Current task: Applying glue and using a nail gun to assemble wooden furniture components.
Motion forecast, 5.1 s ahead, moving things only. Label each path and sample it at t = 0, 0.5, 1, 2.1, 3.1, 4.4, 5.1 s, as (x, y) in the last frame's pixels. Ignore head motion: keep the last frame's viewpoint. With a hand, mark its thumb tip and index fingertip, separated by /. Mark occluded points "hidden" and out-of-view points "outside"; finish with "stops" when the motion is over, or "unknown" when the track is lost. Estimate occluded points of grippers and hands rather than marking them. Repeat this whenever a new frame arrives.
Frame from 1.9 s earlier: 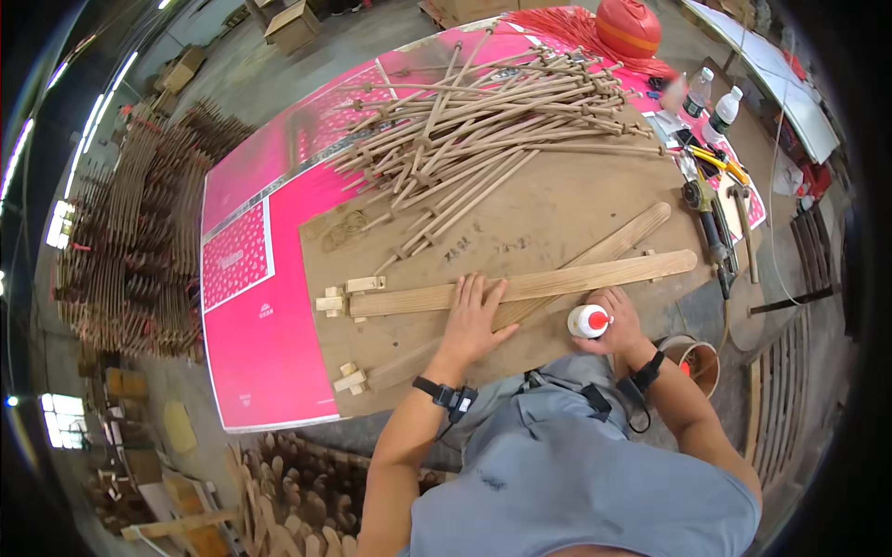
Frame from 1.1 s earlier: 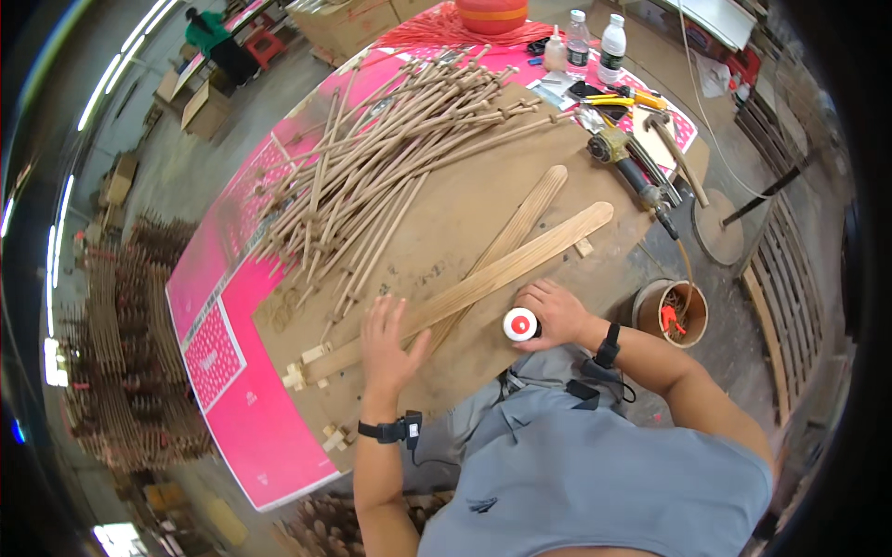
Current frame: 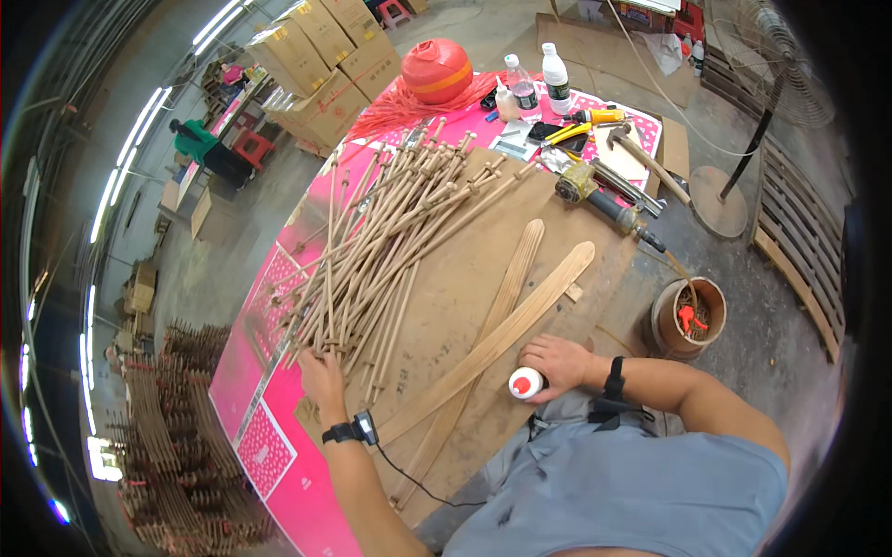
white glue bottle with red nozzle: (525, 383) (526, 382) (529, 383) (525, 386) (519, 379) (528, 378) (538, 365)
wooden dowel with small blocks: hidden hidden hidden (312, 195) (403, 256) (474, 363) (468, 387)
wooden dowel with small blocks: hidden hidden hidden (363, 197) (442, 265) (440, 298) (440, 298)
left hand: (327, 355)/(312, 352) (328, 405)/(314, 396) (300, 373)/(273, 360) (312, 319)/(304, 307) (376, 350)/(377, 357) (438, 436)/(423, 431) (467, 399)/(457, 394)

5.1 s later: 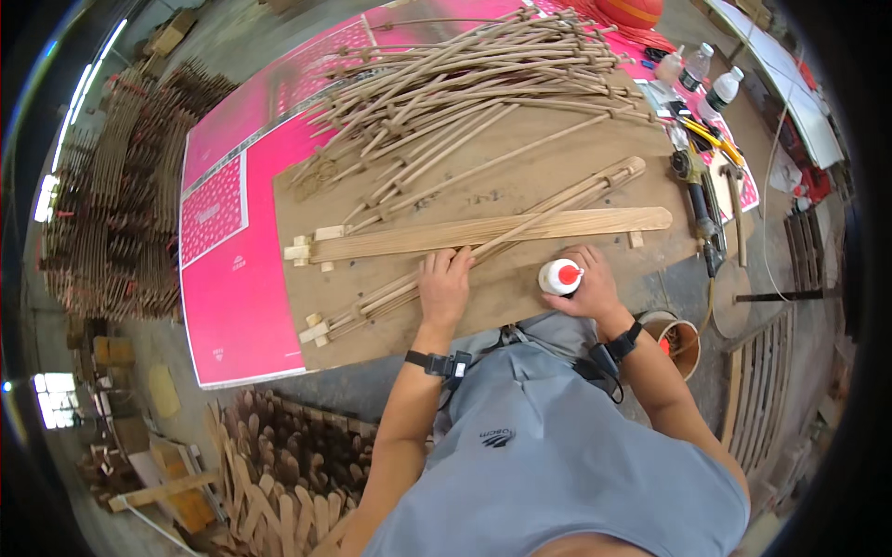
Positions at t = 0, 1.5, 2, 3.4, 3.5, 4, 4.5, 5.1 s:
white glue bottle with red nozzle: (560, 277) (542, 277) (663, 202) (645, 197) (645, 197) (644, 195) (643, 195) (597, 229)
wooden dowel with small blocks: (481, 251) (509, 226) stops
left hand: (471, 262)/(466, 251) (444, 262)/(445, 252) stops
right hand: (548, 295)/(561, 262) (559, 265)/(519, 289) (648, 207)/(660, 194) (628, 198)/(649, 187) (628, 199)/(650, 187) (629, 197)/(648, 186) (628, 196)/(646, 187) (578, 242)/(600, 216)

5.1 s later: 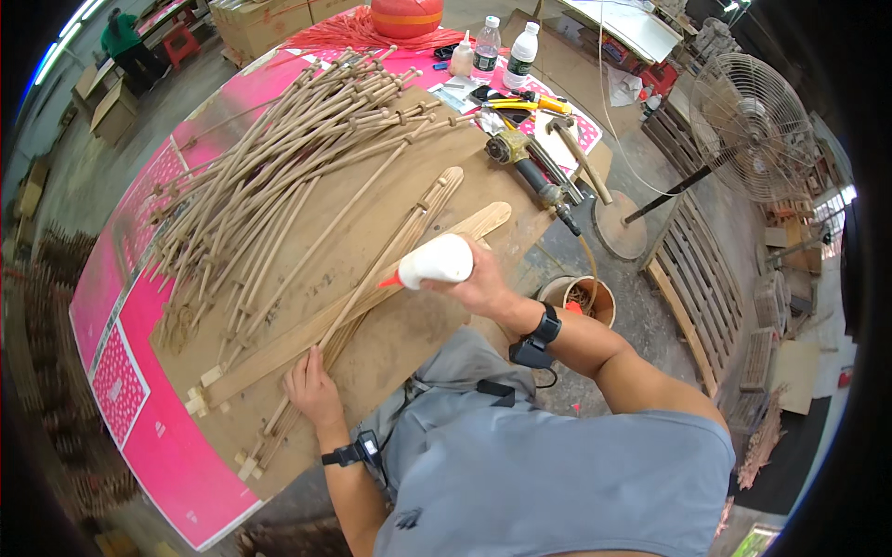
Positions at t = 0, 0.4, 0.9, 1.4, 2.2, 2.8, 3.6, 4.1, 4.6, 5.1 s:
white glue bottle with red nozzle: (435, 263) (399, 284) (395, 290) (365, 332) (277, 439) (276, 438) (278, 424) (390, 326) (391, 320) (396, 319)
wooden dowel with small blocks: (357, 297) (347, 311) (344, 315) (337, 325) (316, 334) (318, 327) (334, 322) (336, 329) (336, 326) (343, 321)
left hand: (319, 358)/(314, 348) (322, 357)/(318, 347) (323, 355)/(318, 344) (327, 356)/(322, 340) (334, 357)/(311, 334) (332, 352)/(314, 326) (350, 357)/(333, 340) (332, 357)/(327, 338) stops
right hand: (421, 285)/(433, 249) (393, 302)/(402, 267) (393, 303)/(400, 269) (384, 336)/(382, 292) (312, 417)/(285, 397) (308, 415)/(283, 397) (313, 402)/(301, 373) (409, 301)/(400, 303) stops

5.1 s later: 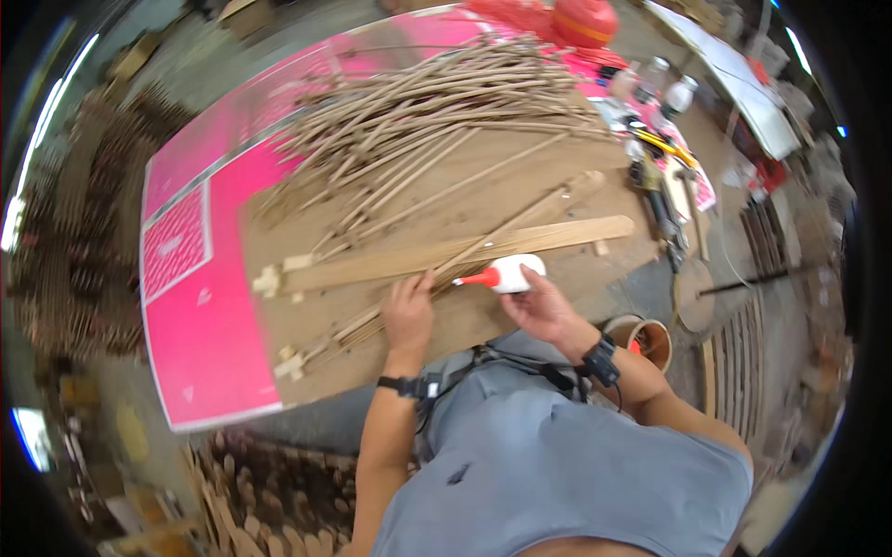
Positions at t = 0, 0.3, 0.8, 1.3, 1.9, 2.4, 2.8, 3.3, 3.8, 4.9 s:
yellow pneumatic nail gun: (652, 199) (652, 199) (652, 199) (652, 199) (640, 184) (619, 167) (531, 213) (527, 213) (517, 217) (497, 225)
wooden dowel with small blocks: (449, 265) (450, 255) (456, 248) (450, 251) (452, 261) (459, 268) (457, 274) stops
left hand: (423, 292)/(430, 275) (411, 295)/(418, 281) (407, 293)/(409, 283) (405, 293)/(409, 281) (412, 295)/(414, 284) (419, 294)/(420, 283) (421, 296)/(423, 283) stops
right hand: (521, 266)/(503, 270) (510, 264)/(485, 278) (518, 265)/(491, 283) (596, 242)/(576, 267) (633, 207)/(649, 184) (618, 188)/(618, 188) (539, 244)/(542, 227) (539, 243)/(544, 228) (530, 247)/(535, 230) (517, 253)/(527, 236)

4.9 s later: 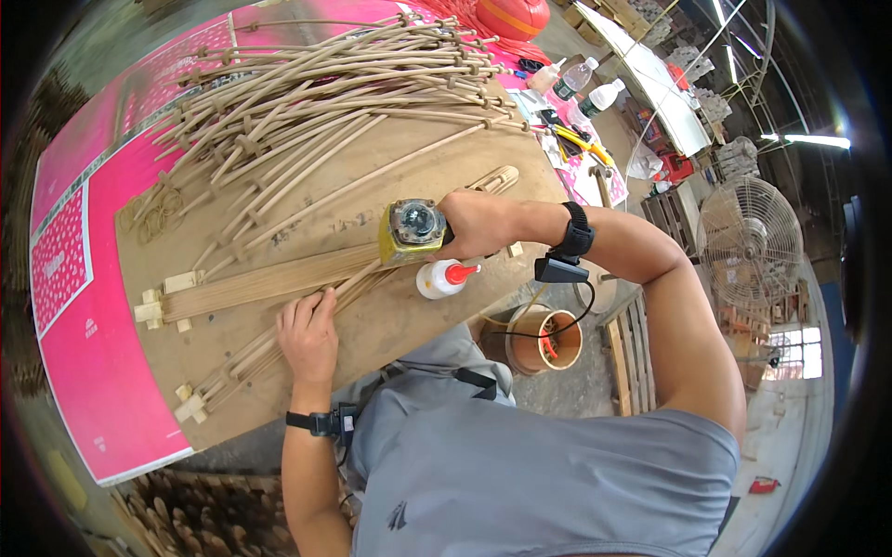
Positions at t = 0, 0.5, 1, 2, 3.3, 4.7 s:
yellow pneumatic nail gun: (417, 231) (410, 235) (521, 199) (560, 180) (573, 196) (573, 196)
wooden dowel with small blocks: (355, 278) (355, 279) (360, 264) (361, 243) stops
wooden dowel with small blocks: (344, 187) (344, 187) (344, 187) (344, 187) (366, 239) (345, 255)
left hand: (329, 306)/(331, 293) (330, 306)/(332, 292) (325, 302)/(326, 291) (322, 216)/(310, 193) (322, 265)/(321, 257) (336, 268)/(345, 255)
right hand: (435, 260)/(445, 240) (429, 262)/(438, 241) (513, 236)/(511, 217) (557, 208)/(567, 182) (417, 307)/(427, 263) (426, 298)/(436, 259)

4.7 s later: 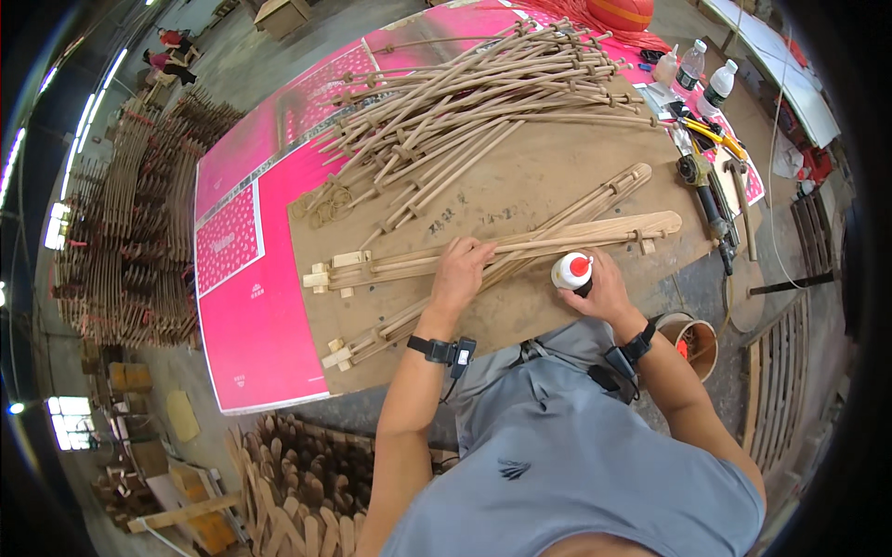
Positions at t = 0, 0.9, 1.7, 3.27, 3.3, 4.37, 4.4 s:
white glue bottle with red nozzle: (571, 272) (556, 269) (556, 269) (669, 250) stops
wooden dowel with small blocks: (499, 248) (524, 236) (512, 227) stops
left hand: (485, 256)/(493, 246) (465, 251)/(467, 244) (460, 245)/(463, 238) stops
right hand: (565, 290)/(575, 254) (577, 310)/(575, 306) (574, 265)/(528, 295) (647, 255)/(672, 239) stops

